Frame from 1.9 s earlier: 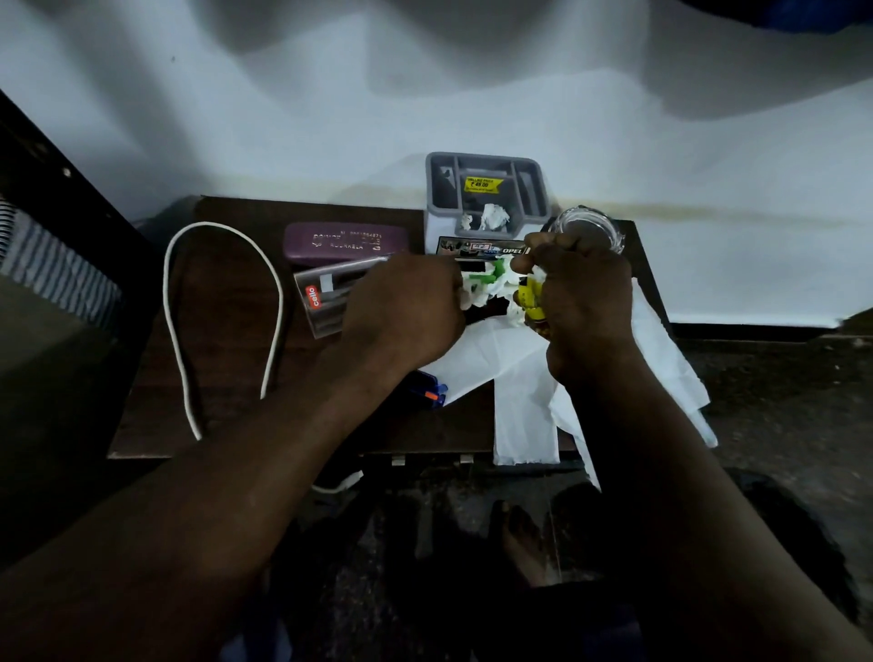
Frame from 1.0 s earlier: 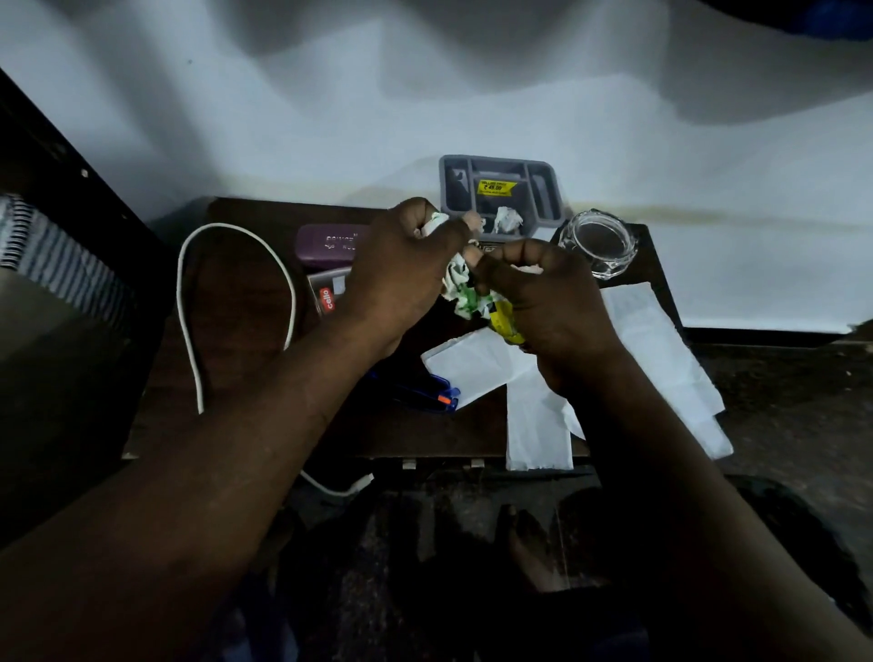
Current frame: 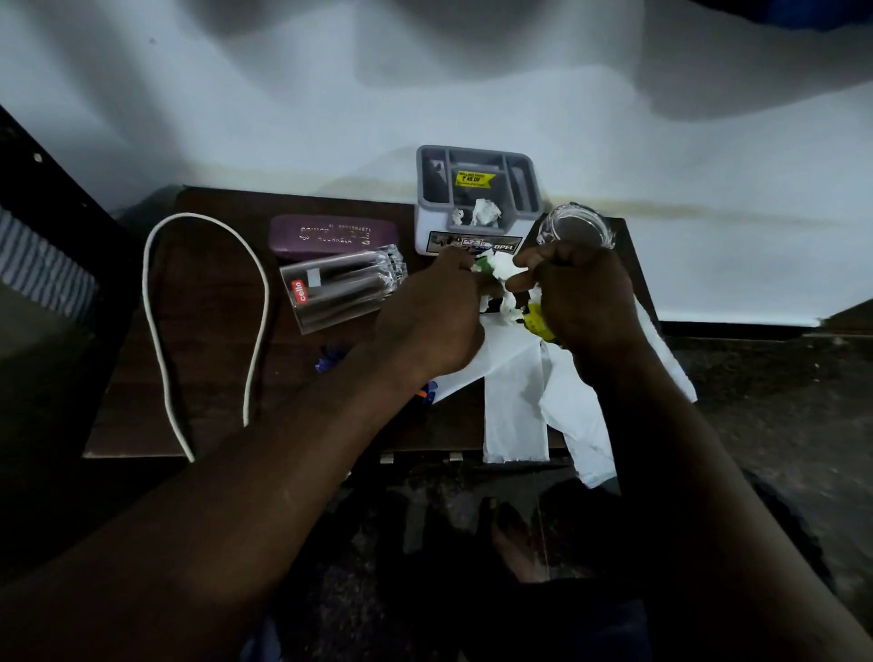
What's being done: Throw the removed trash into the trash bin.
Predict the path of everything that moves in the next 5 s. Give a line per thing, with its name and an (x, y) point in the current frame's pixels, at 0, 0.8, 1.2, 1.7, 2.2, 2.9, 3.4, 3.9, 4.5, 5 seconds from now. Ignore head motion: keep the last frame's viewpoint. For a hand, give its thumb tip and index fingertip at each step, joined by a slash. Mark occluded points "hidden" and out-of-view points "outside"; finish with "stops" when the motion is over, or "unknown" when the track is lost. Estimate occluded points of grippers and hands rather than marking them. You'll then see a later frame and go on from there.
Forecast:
crumpled white and green paper scraps: (494, 270) (494, 254) (469, 258) (458, 265) (454, 268) (457, 318) (456, 299) (457, 253) hidden hidden
yellow wrapper and tissue wad: (537, 318) (564, 313) (543, 327) (531, 314) (519, 300) (517, 296) (539, 288) (520, 296) (522, 292) (523, 265)
left hand: (468, 316)/(496, 282) (474, 259)/(476, 234) (488, 261)/(462, 268) (468, 275)/(478, 271) (488, 278)/(470, 274) (501, 250)/(495, 271) (465, 259)/(461, 260) (496, 240)/(486, 262) (429, 230)/(447, 178) (423, 224)/(430, 211)
right hand: (545, 269)/(514, 265) (568, 261)/(547, 258) (540, 274)/(527, 279) (509, 320)/(494, 300) (506, 253)/(505, 258) (505, 244)/(496, 261) (523, 220)/(550, 268) (504, 264)/(492, 274) (483, 249)/(489, 254) (486, 262)/(483, 247)

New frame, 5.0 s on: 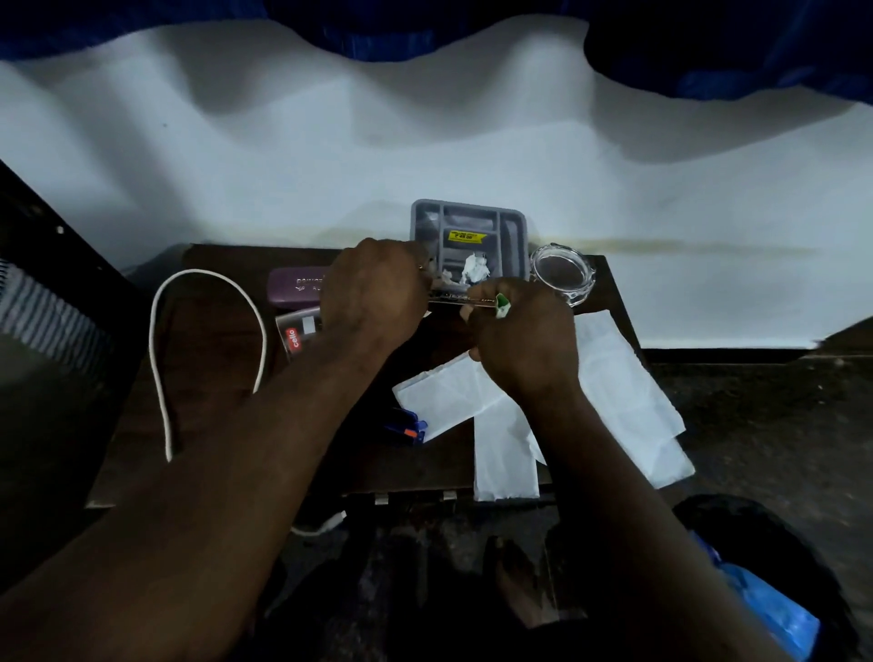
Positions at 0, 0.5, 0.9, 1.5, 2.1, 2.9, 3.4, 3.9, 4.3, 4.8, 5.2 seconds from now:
crumpled white and green paper scraps: hidden hidden (426, 307) (427, 308) (421, 311) (404, 303) (406, 316) (412, 324) (418, 327) (407, 314) (411, 311)
yellow wrapper and tissue wad: (502, 307) (481, 301) (520, 279) (539, 304) (540, 324) (552, 302) (511, 341) (522, 341) (521, 335) (529, 308) (494, 315)
grey desk organizer: (468, 247) (505, 236) (486, 227) (490, 228) (496, 220) (476, 211) (493, 233) (511, 245) (514, 248) (481, 229) (487, 223)
crumpled white tissue piece: (475, 269) (499, 264) (481, 247) (531, 261) hidden hidden hidden hidden hidden hidden hidden
left hand: (409, 272)/(415, 259) (425, 280)/(432, 265) (414, 266)/(422, 258) (419, 271)/(427, 256) (428, 259)/(433, 245) (433, 201)/(435, 225) (454, 235)/(448, 243) (479, 248)/(462, 236) (488, 251)/(476, 232) (453, 222)/(442, 245) (453, 214)/(451, 251)
right hand: (467, 306)/(465, 292) (473, 312)/(474, 277) (499, 269)/(503, 247) (545, 258)/(541, 248) (545, 254)/(544, 276) (573, 237)/(576, 250) (481, 298)/(499, 262) (499, 310)/(500, 296) (496, 300)/(500, 311) (528, 229)/(536, 269) (500, 276)/(496, 251)

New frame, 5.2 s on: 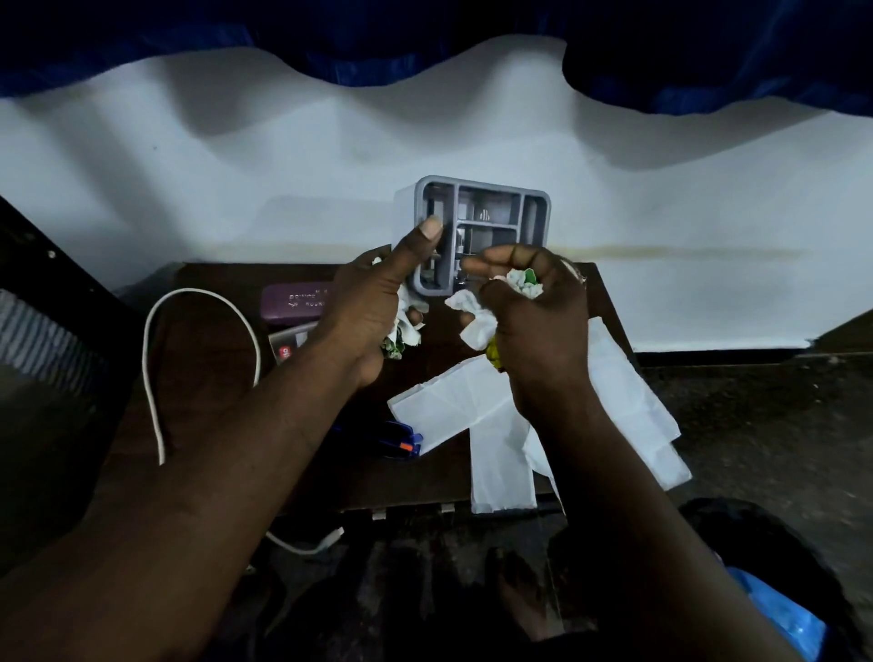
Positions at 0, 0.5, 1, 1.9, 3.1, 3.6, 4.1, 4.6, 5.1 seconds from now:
crumpled white and green paper scraps: (402, 325) (400, 313) (409, 327) (408, 329) (406, 323) (413, 330) (404, 322) (410, 316) (430, 311)
yellow wrapper and tissue wad: (484, 328) (490, 297) (473, 321) (471, 319) (472, 318) (475, 318) (487, 345) (498, 350) (483, 338)
grey desk organizer: (475, 236) (478, 222) (509, 251) (504, 252) (504, 244) (502, 258) (469, 243) (463, 247) (478, 248)
left hand: (440, 229)/(440, 265) (422, 220)/(435, 242) (461, 241)/(449, 262) (457, 246)/(452, 267) (450, 238)/(450, 262) (464, 248)/(460, 264) (442, 216)/(431, 261) (435, 213)/(422, 251) (456, 206)/(427, 250)
right hand: (489, 288)/(484, 264) (466, 301)/(466, 253) (451, 329)/(456, 295) (443, 326)/(453, 296) (433, 319)/(445, 286) (425, 322)/(438, 303) (462, 283)/(478, 284) (495, 313)/(497, 330) (477, 343)/(466, 325)

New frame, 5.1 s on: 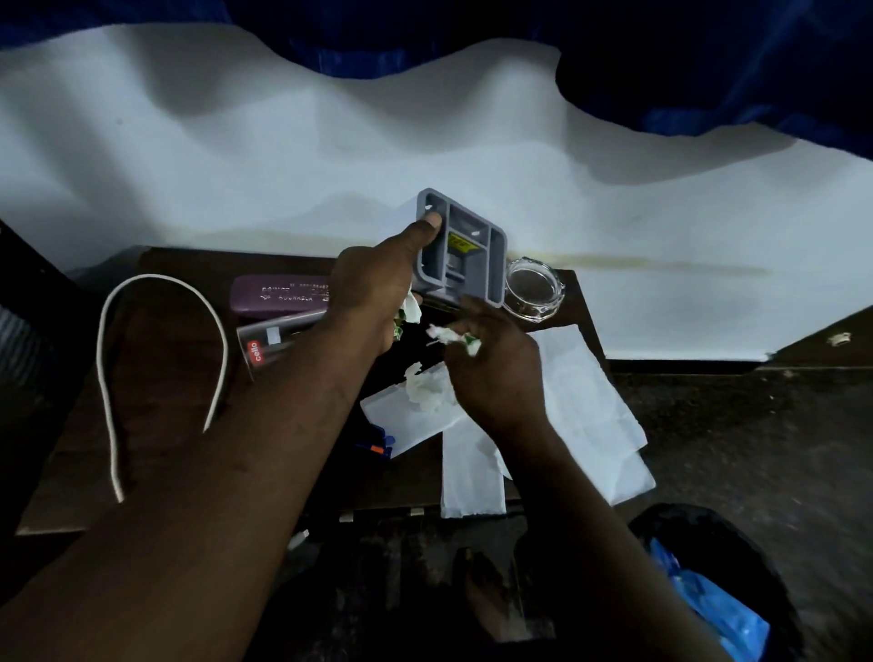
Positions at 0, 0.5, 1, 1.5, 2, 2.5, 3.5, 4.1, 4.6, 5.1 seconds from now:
crumpled white and green paper scraps: (408, 311) (400, 312) (359, 311) (363, 270) (357, 275) (363, 318) (376, 396) (486, 367) (530, 342) (627, 355)
yellow wrapper and tissue wad: (461, 341) (457, 311) (455, 294) (409, 353) (402, 350) (464, 361) (518, 374) (477, 408) hidden hidden
grey desk organizer: (460, 250) (456, 242) (445, 262) stops
crumpled white tissue piece: (424, 388) (424, 388) (424, 388) (424, 388) (423, 396) (423, 405) hidden hidden hidden hidden
left hand: (440, 207)/(408, 249) (425, 205)/(414, 264) (386, 250)/(376, 266) (380, 290)/(371, 298) (368, 296)/(358, 304) (417, 387)/(417, 358) (417, 367)/(419, 371) (525, 276)/(515, 337) (533, 321)/(527, 301) (668, 411)/(642, 353)
right hand: (454, 346)/(444, 328) (455, 319)/(451, 295) (454, 279)/(449, 263) (401, 300)/(400, 323) (389, 354)/(379, 336) (463, 331)/(457, 339) (501, 318)/(501, 328) (479, 341)/(469, 344) (543, 290)/(494, 287) (627, 353)/(617, 354)

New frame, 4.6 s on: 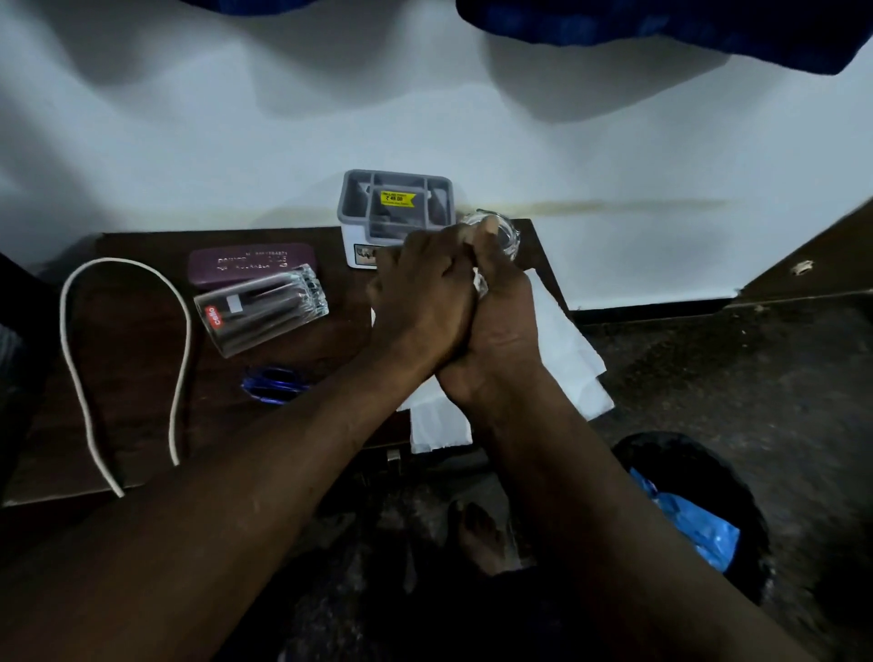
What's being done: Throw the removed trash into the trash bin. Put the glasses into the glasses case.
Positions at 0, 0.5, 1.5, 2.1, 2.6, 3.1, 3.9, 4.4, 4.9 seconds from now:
crumpled white and green paper scraps: (479, 280) (557, 275) (800, 489) (636, 488) stops
left hand: (469, 251)/(471, 240) (587, 309)/(571, 268) (833, 547)/(856, 534) (727, 504)/(747, 498) (722, 520)/(749, 500) (744, 519)/(733, 505) (288, 450)/(312, 390) (263, 385)/(277, 361) (230, 283)/(252, 278)
right hand: (473, 218)/(430, 223) (562, 273)/(549, 272) (826, 509)/(795, 498) (764, 493)/(743, 507) (763, 538)/(749, 535) (746, 532)/(727, 524) (353, 413)/(351, 399) (280, 381)/(283, 359) (294, 353)/(309, 350)

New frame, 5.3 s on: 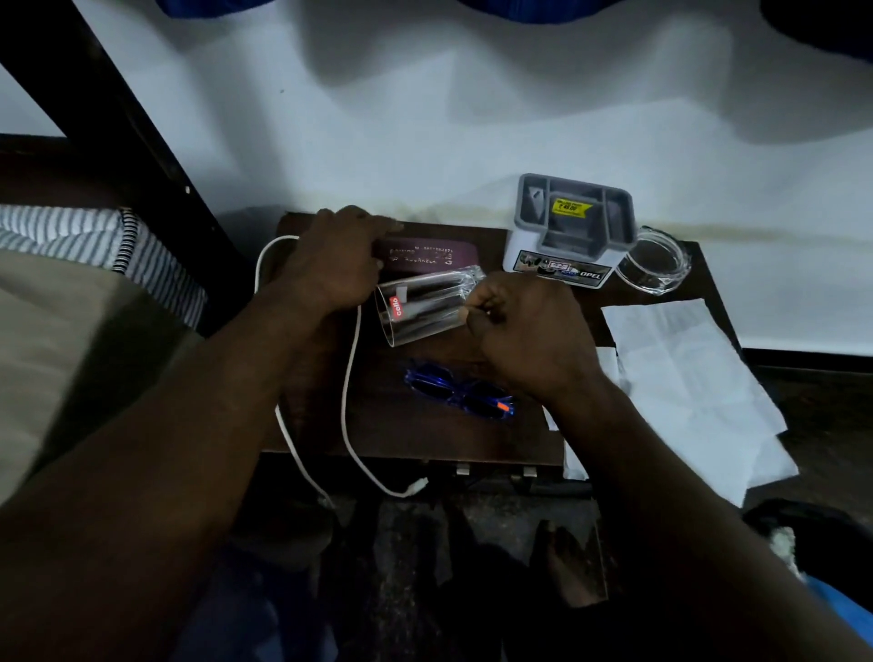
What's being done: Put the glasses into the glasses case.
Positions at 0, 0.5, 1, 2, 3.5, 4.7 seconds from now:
purple glasses case: (423, 254) (412, 242) (459, 229) (494, 255) (467, 269) (491, 264)
left hand: (374, 268)/(392, 228) (388, 255)/(379, 210) (429, 255)/(411, 229) (462, 255)/(453, 239) (442, 290)/(414, 213) (440, 288)/(467, 236)
right hand: (461, 308)/(471, 312) (460, 302)/(469, 308) (477, 237)/(525, 189) (502, 278)/(539, 235) (504, 249)/(512, 230) (552, 220)/(533, 258)

